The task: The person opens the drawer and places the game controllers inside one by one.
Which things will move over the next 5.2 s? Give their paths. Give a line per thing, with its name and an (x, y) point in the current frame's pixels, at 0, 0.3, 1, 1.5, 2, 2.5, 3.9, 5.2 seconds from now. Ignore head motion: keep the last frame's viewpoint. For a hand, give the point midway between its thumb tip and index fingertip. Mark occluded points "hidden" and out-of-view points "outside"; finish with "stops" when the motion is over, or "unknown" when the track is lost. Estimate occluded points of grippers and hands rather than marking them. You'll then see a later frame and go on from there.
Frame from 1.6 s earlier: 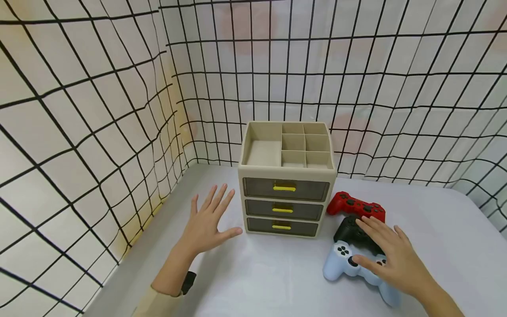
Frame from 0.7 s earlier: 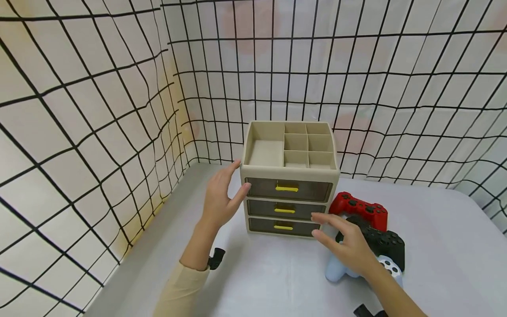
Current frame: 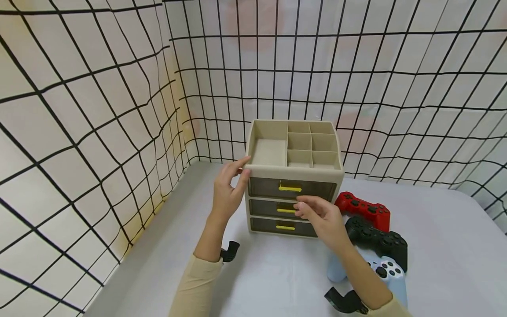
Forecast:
translucent gray drawer with yellow handle: (291, 189) (291, 189) (291, 189) (291, 195) (293, 201) (294, 207) (295, 218) (295, 219)
right hand: (301, 202) (299, 194) (299, 189) (300, 200) (302, 210) (304, 218) (305, 239) (362, 254)

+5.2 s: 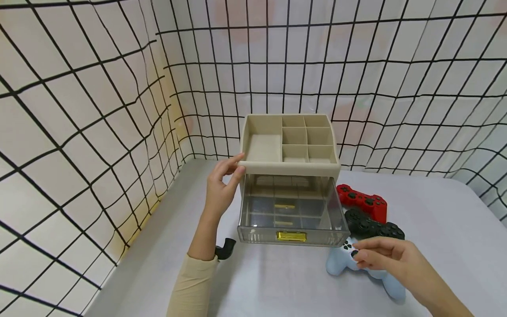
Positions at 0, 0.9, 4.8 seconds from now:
right hand: (359, 248) (385, 202) unknown

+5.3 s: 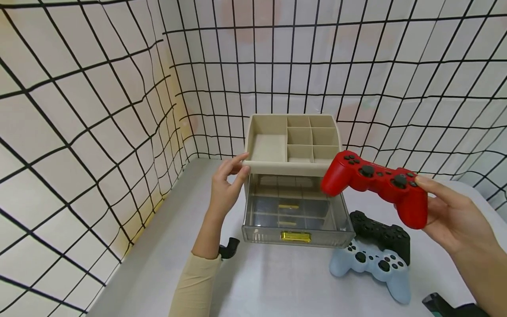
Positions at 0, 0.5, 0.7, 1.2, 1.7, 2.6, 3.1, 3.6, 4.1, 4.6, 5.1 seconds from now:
red game controller: hidden hidden (325, 190) (305, 191) (297, 195) (291, 207) (290, 211) (291, 211) (290, 208) (290, 208) (292, 201)

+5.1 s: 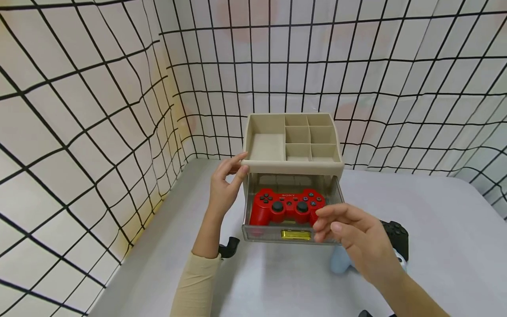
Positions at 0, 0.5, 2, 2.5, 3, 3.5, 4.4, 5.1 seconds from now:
translucent gray drawer with yellow handle: (295, 225) (295, 225) (295, 215) (292, 206) (292, 198) (292, 193) (292, 187) (291, 184)
right hand: (328, 220) (301, 248) (292, 223) (290, 213) (290, 204) (290, 199) (289, 187) (288, 183)

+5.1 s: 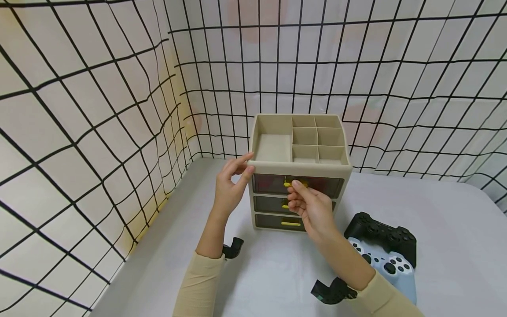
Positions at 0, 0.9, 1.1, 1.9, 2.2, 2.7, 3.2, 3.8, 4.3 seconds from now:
translucent gray drawer with yellow handle: (285, 205) (285, 205) (285, 205) (291, 207) (292, 207) (293, 210) (295, 216) (297, 224) (297, 231)
right hand: (295, 185) (293, 206) (294, 210) (293, 208) (293, 208) (294, 213) (295, 221) (296, 236) (298, 247)

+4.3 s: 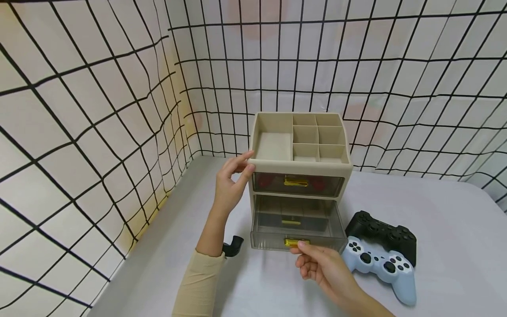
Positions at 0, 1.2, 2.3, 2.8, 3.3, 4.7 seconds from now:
right hand: (298, 246) (297, 259) (341, 270) (383, 252) (423, 236) (411, 234)

